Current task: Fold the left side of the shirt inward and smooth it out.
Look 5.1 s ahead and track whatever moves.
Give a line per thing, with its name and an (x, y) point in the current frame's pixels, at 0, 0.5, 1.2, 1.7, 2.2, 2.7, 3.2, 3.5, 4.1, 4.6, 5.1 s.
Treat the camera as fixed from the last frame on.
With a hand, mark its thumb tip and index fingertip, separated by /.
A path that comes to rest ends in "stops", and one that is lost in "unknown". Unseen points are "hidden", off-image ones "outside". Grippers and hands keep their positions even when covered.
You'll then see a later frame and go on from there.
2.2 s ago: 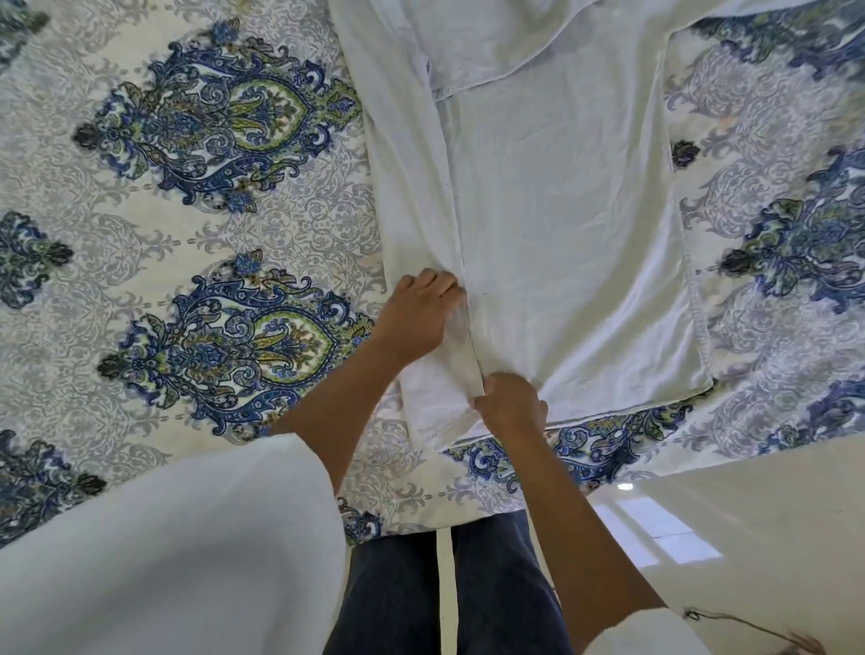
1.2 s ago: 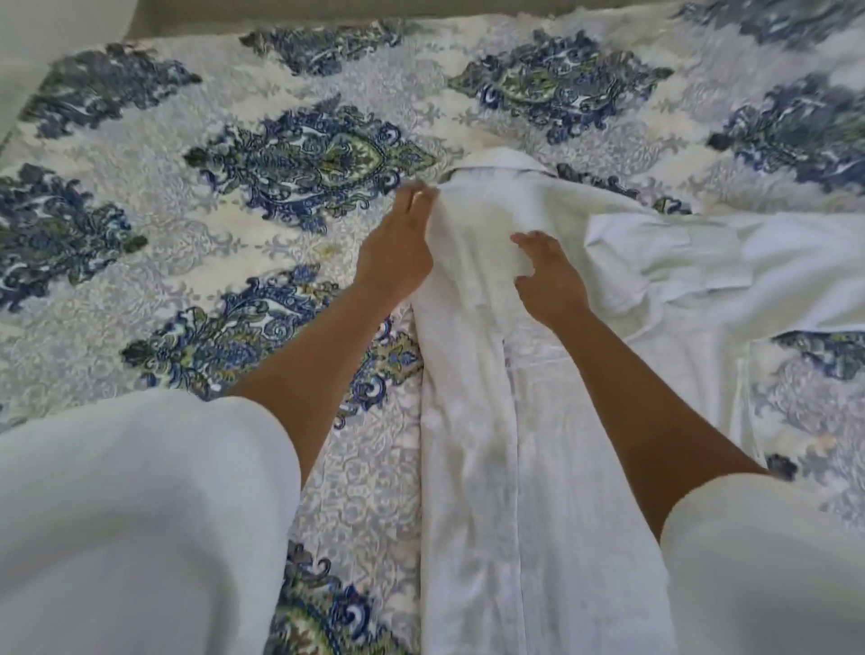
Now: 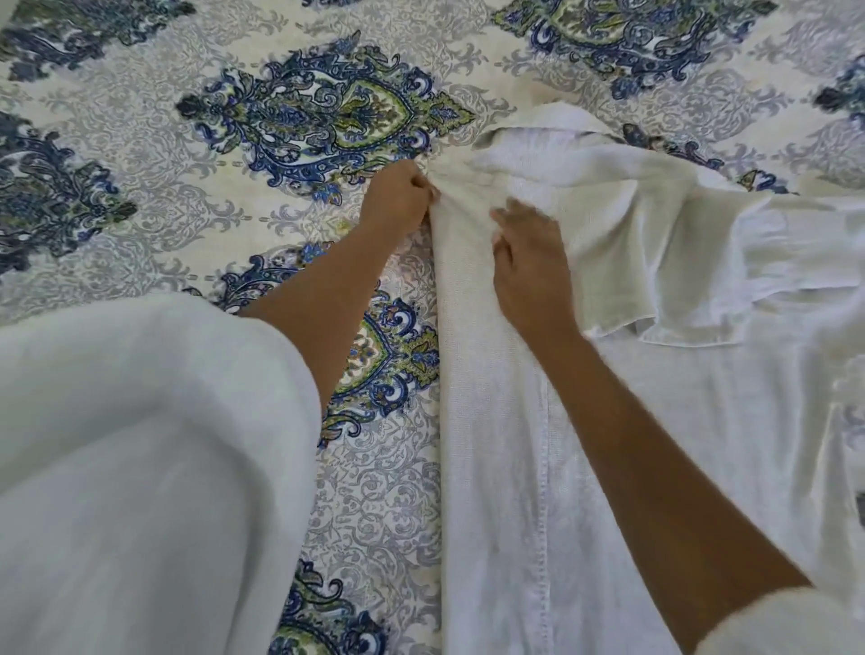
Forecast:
white long-sleeved shirt: (622, 398) (639, 404) (655, 494) (665, 518) (673, 527) (651, 467) (613, 418) (614, 425) (672, 476) (668, 496) (672, 510)
left hand: (427, 192)/(429, 196) (485, 312)/(482, 257) (517, 546)/(516, 476) (492, 603)/(496, 522) outside (486, 468)/(485, 438) (521, 300)/(531, 289) (527, 323)/(536, 301) (406, 350)/(463, 367) outside outside
right hand: (499, 235)/(493, 209) (435, 480)/(462, 430) outside/(506, 639) outside (533, 597)/(515, 543) (622, 365)/(595, 368) (737, 239)/(720, 260) (745, 264)/(737, 277) (570, 548)/(556, 538) outside outside

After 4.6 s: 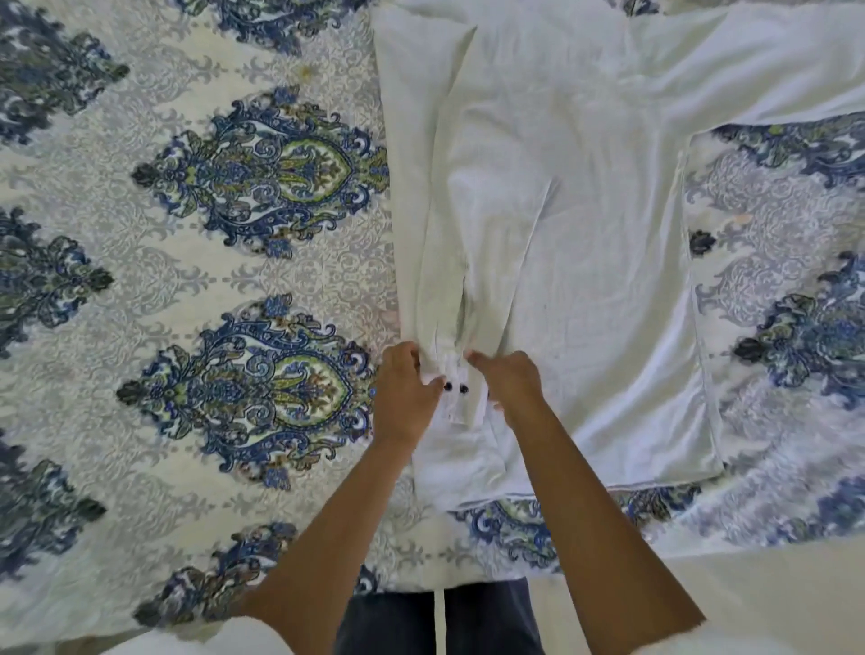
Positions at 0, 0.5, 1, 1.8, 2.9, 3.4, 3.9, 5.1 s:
white long-sleeved shirt: (547, 223) (549, 231) (553, 223) (545, 194) (544, 179) (548, 182) (554, 211) (550, 210)
left hand: (439, 377)/(425, 361) (441, 461)/(437, 452) (425, 337)/(420, 363) (413, 37)/(406, 34) (441, 98)/(450, 67) (458, 153)/(469, 115) (467, 243)/(471, 201) (428, 198)/(413, 154)
right hand: (466, 350)/(484, 371) (481, 457)/(502, 453) (493, 357)/(503, 370) (506, 193)/(505, 188) (426, 152)/(441, 134) (482, 250)/(511, 235) (479, 289)/(518, 267) (505, 255)/(516, 232)

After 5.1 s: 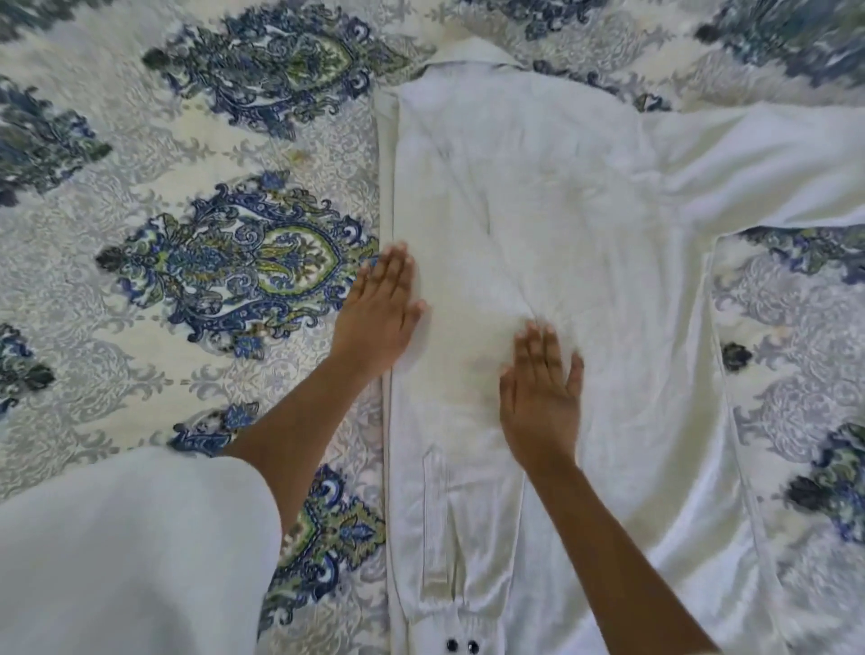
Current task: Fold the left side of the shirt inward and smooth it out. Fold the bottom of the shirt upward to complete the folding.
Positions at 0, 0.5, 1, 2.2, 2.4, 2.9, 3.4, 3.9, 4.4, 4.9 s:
white long-sleeved shirt: (561, 317) (558, 310) (558, 329) (615, 340) (606, 348) (585, 334) (586, 318) (612, 250) (540, 326) (525, 339)
left hand: (421, 298)/(408, 248) (444, 230)/(429, 187) (533, 449)/(526, 401) (720, 548)/(757, 543) (748, 534)/(773, 535) (683, 452)/(699, 420) (689, 319)/(687, 301) (715, 212)/(704, 206) (553, 238)/(556, 243) (569, 315)/(561, 307)
right hand: (509, 365)/(522, 335) (492, 365)/(524, 334) (649, 515)/(665, 480) (770, 625)/(764, 616) (789, 627)/(770, 617) (811, 614)/(806, 595) (741, 466)/(729, 446) (725, 414)/(721, 405) (590, 553)/(592, 498) (595, 609)/(600, 556)

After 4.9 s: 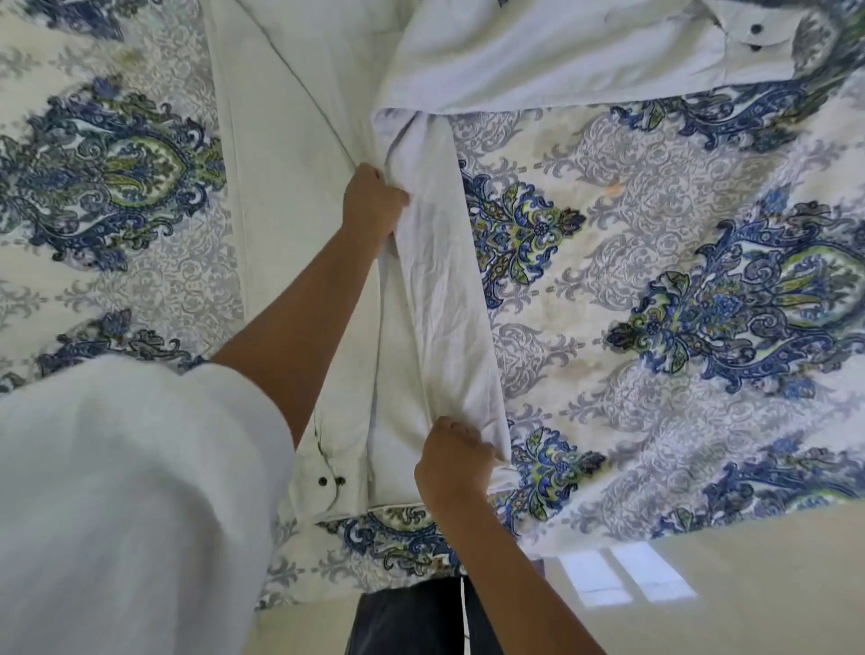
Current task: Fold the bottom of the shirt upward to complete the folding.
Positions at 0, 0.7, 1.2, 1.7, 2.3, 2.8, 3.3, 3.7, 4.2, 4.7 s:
white long-sleeved shirt: (358, 223) (368, 259) (369, 279) (361, 263) (362, 258) (370, 279) (366, 270) (365, 259) (358, 239) (357, 222)
left hand: (407, 197)/(391, 188) (436, 451)/(439, 449) (446, 480)/(443, 464) (429, 427)/(424, 429) (445, 457)/(446, 447) (442, 468)/(443, 464) (452, 466)/(450, 458) (437, 423)/(436, 429) (393, 294)/(395, 290) (440, 238)/(434, 184)
right hand: (438, 448)/(453, 411) (520, 498)/(505, 478) (519, 502)/(517, 506) (502, 493)/(496, 488) (524, 489)/(506, 476) (517, 498)/(516, 497) (519, 482)/(518, 488) (530, 456)/(531, 460) (465, 378)/(483, 340) (429, 345)/(451, 305)

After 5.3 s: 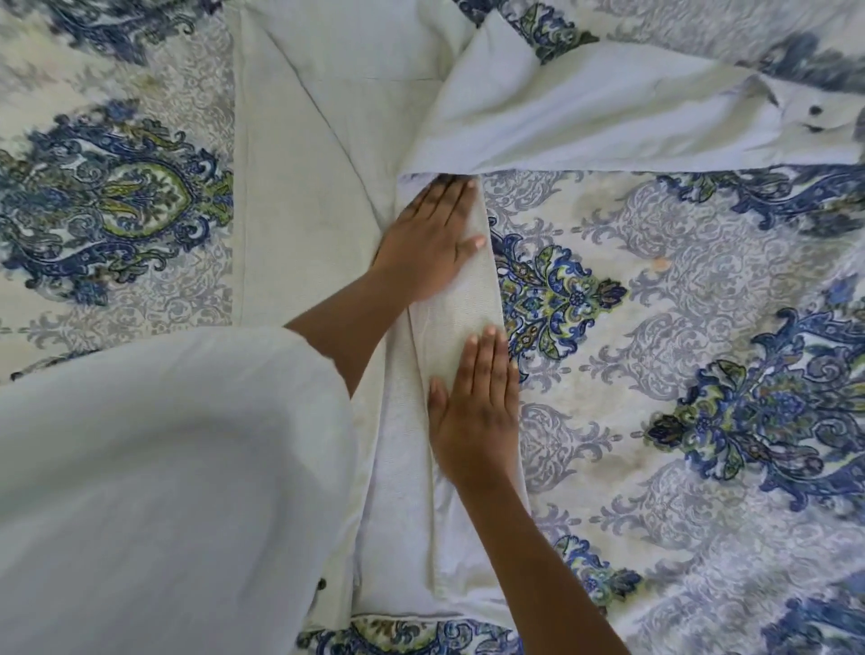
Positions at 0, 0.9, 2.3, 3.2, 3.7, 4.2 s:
white long-sleeved shirt: (372, 257) (378, 236) (369, 248) (369, 214) (370, 214) (382, 214)
left hand: (479, 237)/(463, 186) (457, 112)/(487, 104) (307, 238)/(243, 181) (404, 31)/(389, 2) (439, 3)/(426, 11) outside/(454, 3)
right hand: (443, 379)/(481, 342) (686, 84)/(692, 93) (331, 153)/(326, 137) (464, 30)/(454, 2) (444, 97)/(459, 110) (453, 128)/(461, 148)

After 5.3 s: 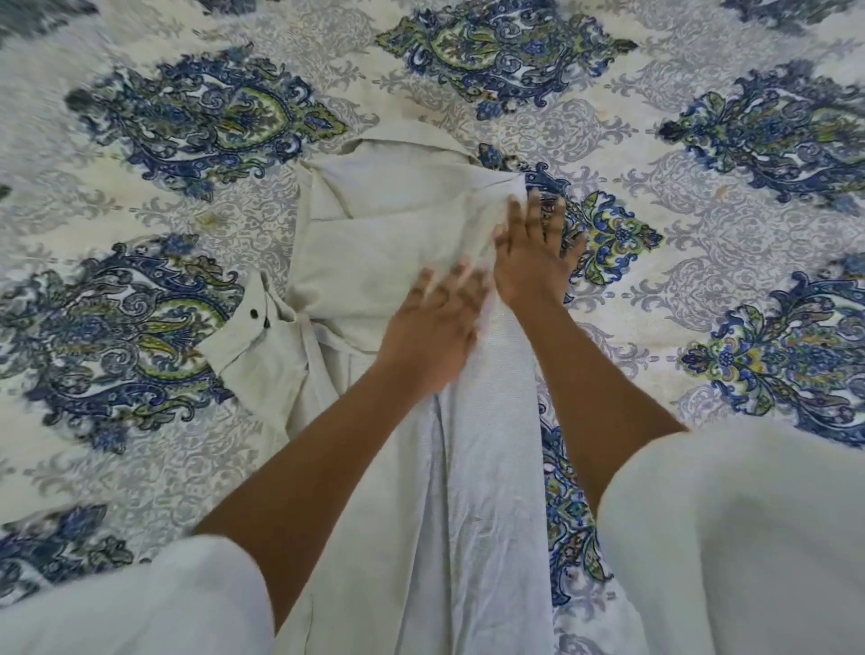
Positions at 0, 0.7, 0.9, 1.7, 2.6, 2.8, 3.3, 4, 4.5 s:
white long-sleeved shirt: (419, 405) (405, 422) (402, 429) (393, 552) (414, 518) (412, 517) (410, 460) (415, 425) (416, 402)
left hand: (474, 320)/(482, 273) (252, 303)/(221, 306) (265, 312)/(268, 335) outside outside outside (380, 385)/(413, 415) (403, 329)/(394, 330) (403, 311)/(400, 318)
right hand: (505, 229)/(519, 191) (319, 338)/(312, 311) (299, 353)/(280, 333) outside outside outside (525, 448)/(527, 448) (509, 281)/(513, 292) (493, 212)/(496, 221)

